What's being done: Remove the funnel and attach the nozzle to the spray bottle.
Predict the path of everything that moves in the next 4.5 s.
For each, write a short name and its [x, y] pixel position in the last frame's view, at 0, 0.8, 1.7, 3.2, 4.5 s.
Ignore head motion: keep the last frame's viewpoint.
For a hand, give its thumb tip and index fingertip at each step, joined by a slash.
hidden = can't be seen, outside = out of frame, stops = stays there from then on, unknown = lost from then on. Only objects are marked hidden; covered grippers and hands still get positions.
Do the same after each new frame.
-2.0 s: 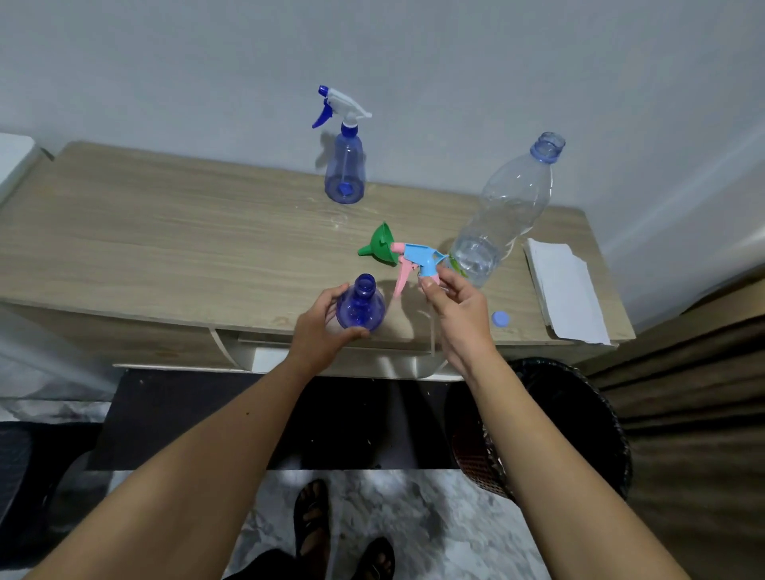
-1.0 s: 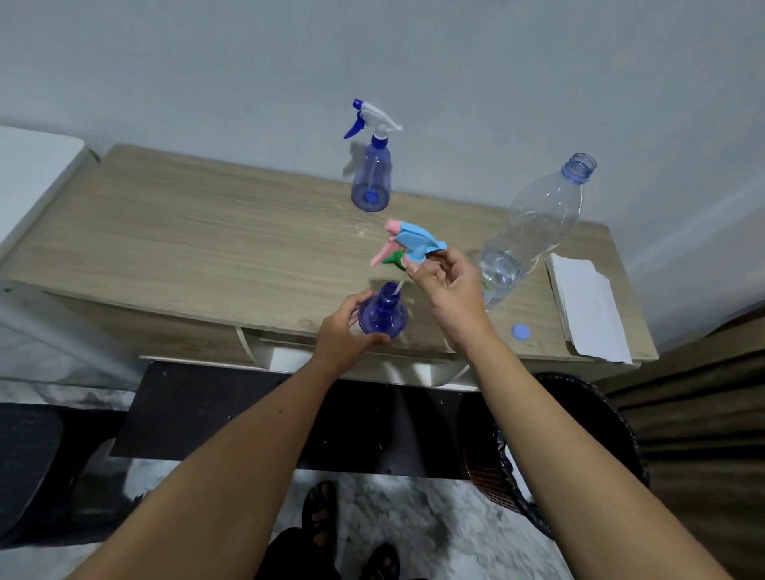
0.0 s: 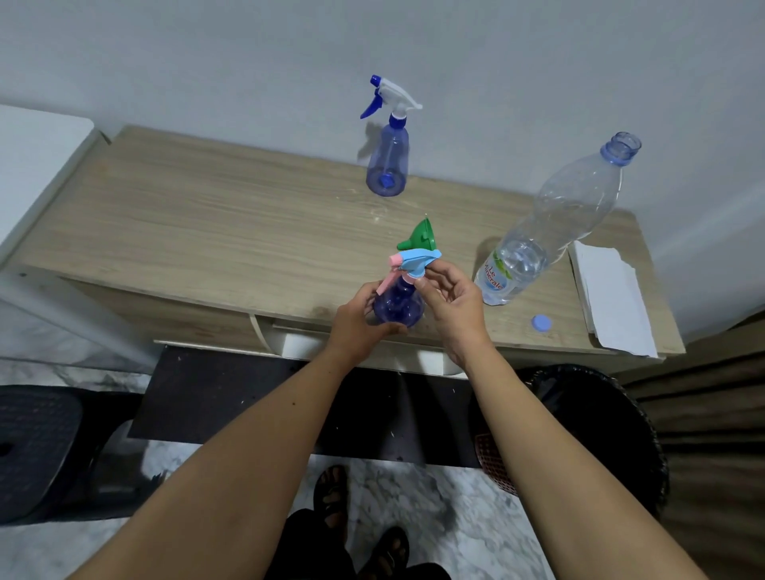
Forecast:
right hand: [414, 285]/[421, 269] [413, 284]/[415, 277] [409, 283]/[410, 266] [401, 298]/[410, 272] [409, 292]/[413, 273]

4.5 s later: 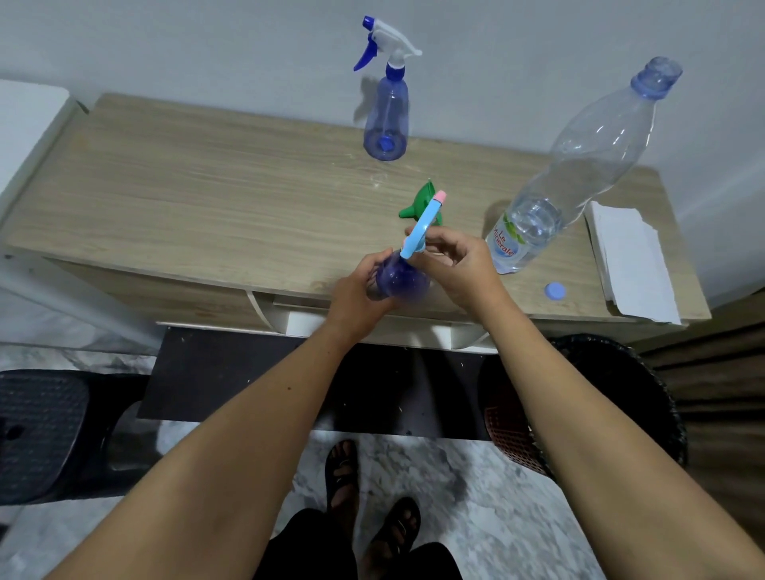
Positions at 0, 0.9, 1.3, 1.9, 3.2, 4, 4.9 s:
small round purple spray bottle: [403, 277] [403, 277] [401, 278] [400, 276] [384, 315] [388, 315] [389, 302]
light blue and pink spray nozzle: [422, 227] [423, 227] [425, 229] [429, 230] [339, 234] [349, 236] [354, 222]
left hand: [408, 307]/[387, 258] [415, 305]/[390, 256] [417, 306]/[389, 258] [418, 306]/[381, 246] [292, 242]/[263, 212] stops
right hand: [412, 261]/[416, 241] [412, 259]/[415, 244] [408, 258]/[417, 245] [402, 257]/[445, 228] [337, 240]/[351, 261] [344, 245]/[360, 252] [342, 232]/[366, 248]

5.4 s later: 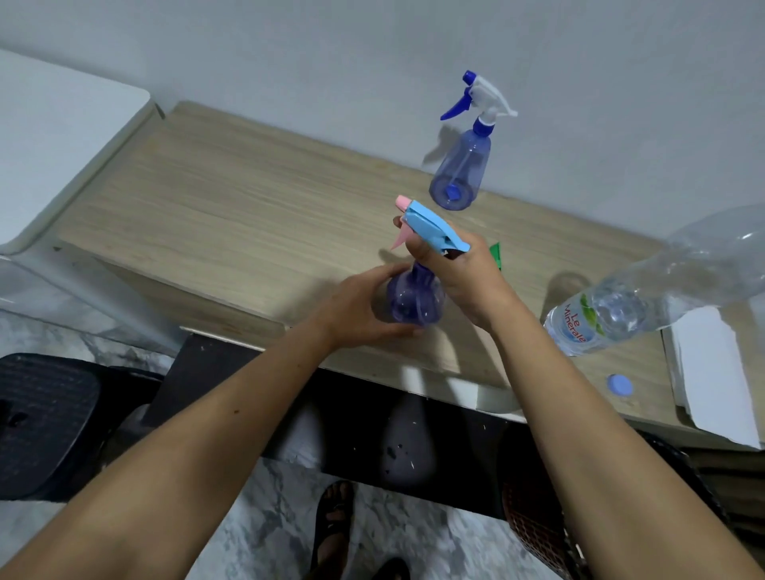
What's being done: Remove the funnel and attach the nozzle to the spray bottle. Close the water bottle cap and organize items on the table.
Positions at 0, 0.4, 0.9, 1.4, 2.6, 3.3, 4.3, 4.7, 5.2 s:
small round purple spray bottle: [415, 295] [401, 237] [394, 183] [383, 172] stops
light blue and pink spray nozzle: [429, 227] [415, 166] [403, 117] [392, 108] stops
large clear plastic water bottle: [669, 285] [669, 285] [669, 285] [669, 285] [669, 285] [669, 285] [660, 270] [654, 282] [651, 287]
small blue bottle cap: [619, 384] [619, 384] [619, 384] [619, 384] [619, 384] [619, 384] [651, 373] outside outside
left hand: [416, 332]/[411, 267] [409, 269]/[395, 216] [405, 211]/[388, 166] [396, 197]/[381, 153] [395, 216]/[354, 164] [492, 292]/[469, 248] [699, 320]/[669, 259] [699, 326]/[670, 258] [693, 328]/[673, 266]
right hand: [406, 234]/[403, 229] [396, 184]/[406, 174] [389, 134]/[403, 123] [388, 132]/[400, 113] [401, 184]/[418, 171] [527, 365]/[537, 357] [641, 377]/[657, 363] outside outside

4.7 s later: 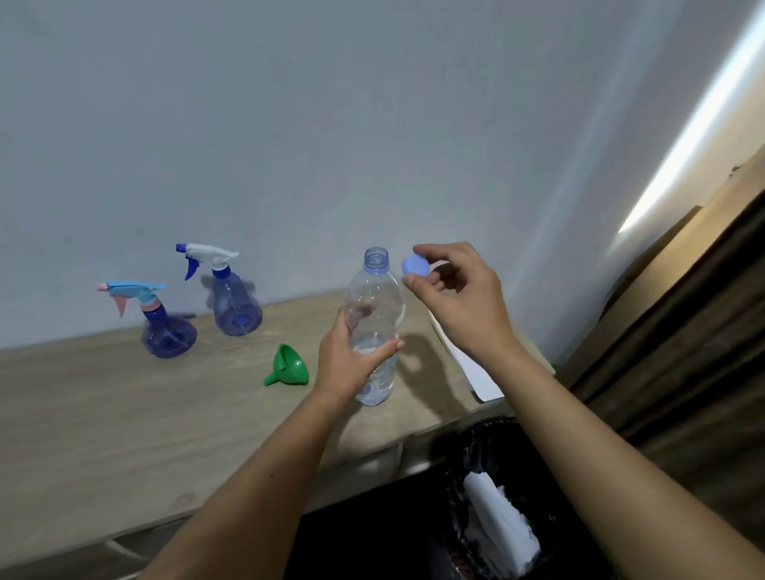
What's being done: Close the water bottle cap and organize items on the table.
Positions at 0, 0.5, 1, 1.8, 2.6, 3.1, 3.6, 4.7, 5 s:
green plastic funnel: [287, 367] [287, 367] [287, 367] [287, 367] [287, 367] [287, 367] [287, 367] [289, 330] [297, 317]
large clear plastic water bottle: [374, 325] [375, 330] [375, 333] [372, 330] [366, 335] [378, 324] [379, 325] [363, 301] [355, 275]
small blue bottle cap: [416, 267] [373, 255] [372, 258] [373, 252] [370, 260] [377, 257] [385, 259] [366, 232] [360, 212]
left hand: [402, 344]/[370, 306] [400, 347]/[374, 311] [400, 350]/[373, 312] [401, 349]/[372, 312] [404, 348]/[368, 315] [376, 367]/[316, 325] [305, 395]/[265, 350] [303, 346]/[282, 317] [306, 331]/[287, 301]
right hand: [411, 278]/[417, 255] [376, 261]/[367, 244] [382, 261]/[375, 245] [362, 260]/[360, 243] [364, 271]/[364, 259] [367, 311]/[385, 252] [357, 360]/[388, 318] [345, 314]/[366, 291] [339, 287]/[358, 265]

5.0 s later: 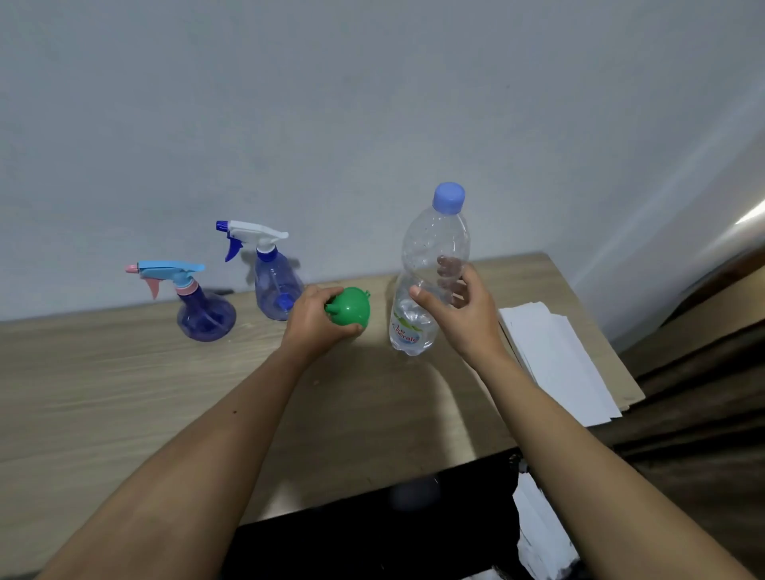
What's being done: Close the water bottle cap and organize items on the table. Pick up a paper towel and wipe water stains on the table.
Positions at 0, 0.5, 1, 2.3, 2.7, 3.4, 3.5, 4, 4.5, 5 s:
green plastic funnel: [349, 307] [349, 296] stops
large clear plastic water bottle: [429, 273] [400, 229] [400, 215] [395, 235] stops
small blue bottle cap: [448, 197] [411, 152] [410, 142] [414, 145] [414, 145] [414, 145] [414, 145] [414, 145] [414, 145] hidden
white paper towel sheet: [561, 362] [561, 362] [561, 362] [561, 362] [559, 370] [563, 375] [568, 376] [543, 356] [407, 382] [333, 451]
left hand: [360, 329]/[339, 289] [358, 314]/[339, 281] [356, 308]/[338, 278] [513, 342]/[508, 328] [568, 361]/[575, 351] [568, 352]/[567, 350] [567, 348]/[560, 344] [519, 318]/[507, 316] [360, 364]/[353, 365] [279, 454]/[263, 451]
right hand: [414, 293]/[436, 264] [387, 243]/[407, 221] [389, 240]/[408, 209] [582, 382]/[595, 378] [596, 404]/[606, 402] [616, 394]/[614, 394] [622, 395]/[620, 393] [618, 372]/[619, 372] [470, 366]/[469, 363] [386, 420]/[385, 415]

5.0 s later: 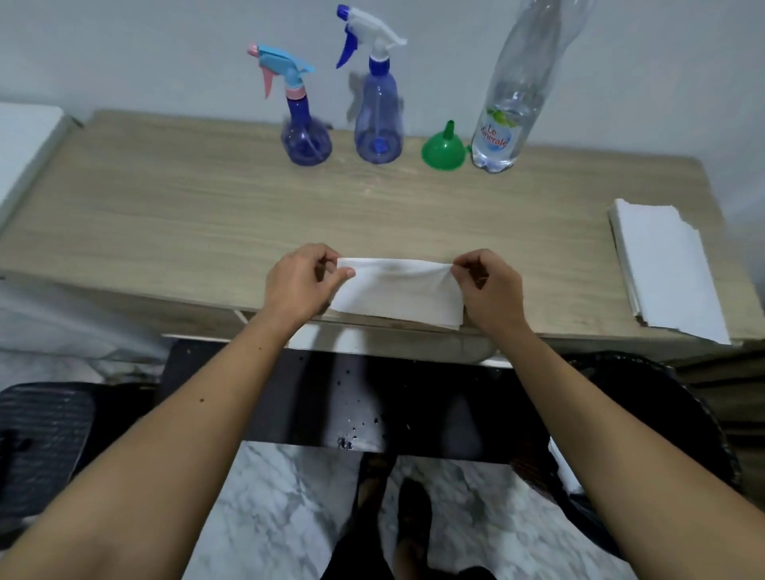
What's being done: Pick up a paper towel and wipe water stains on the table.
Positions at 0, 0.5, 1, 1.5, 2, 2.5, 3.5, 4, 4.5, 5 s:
white paper towel sheet: [397, 289] [405, 287] [346, 280] [283, 246] [291, 214] [343, 214] [494, 244] [506, 295] [501, 332] [597, 399]
left hand: [350, 269]/[337, 264] [390, 295]/[387, 258] [325, 288]/[326, 255] [255, 248]/[264, 214] [268, 213]/[275, 183] [324, 215]/[324, 184] [486, 252]/[477, 218] [500, 305]/[490, 265] [478, 338]/[494, 322] [577, 392]/[586, 384]
right hand: [457, 272]/[457, 267] [417, 299]/[426, 260] [351, 294]/[367, 259] [280, 259]/[305, 229] [287, 218]/[307, 190] [348, 217]/[359, 186] [513, 252]/[519, 221] [529, 307]/[534, 271] [538, 338]/[533, 323] [638, 413]/[642, 409]

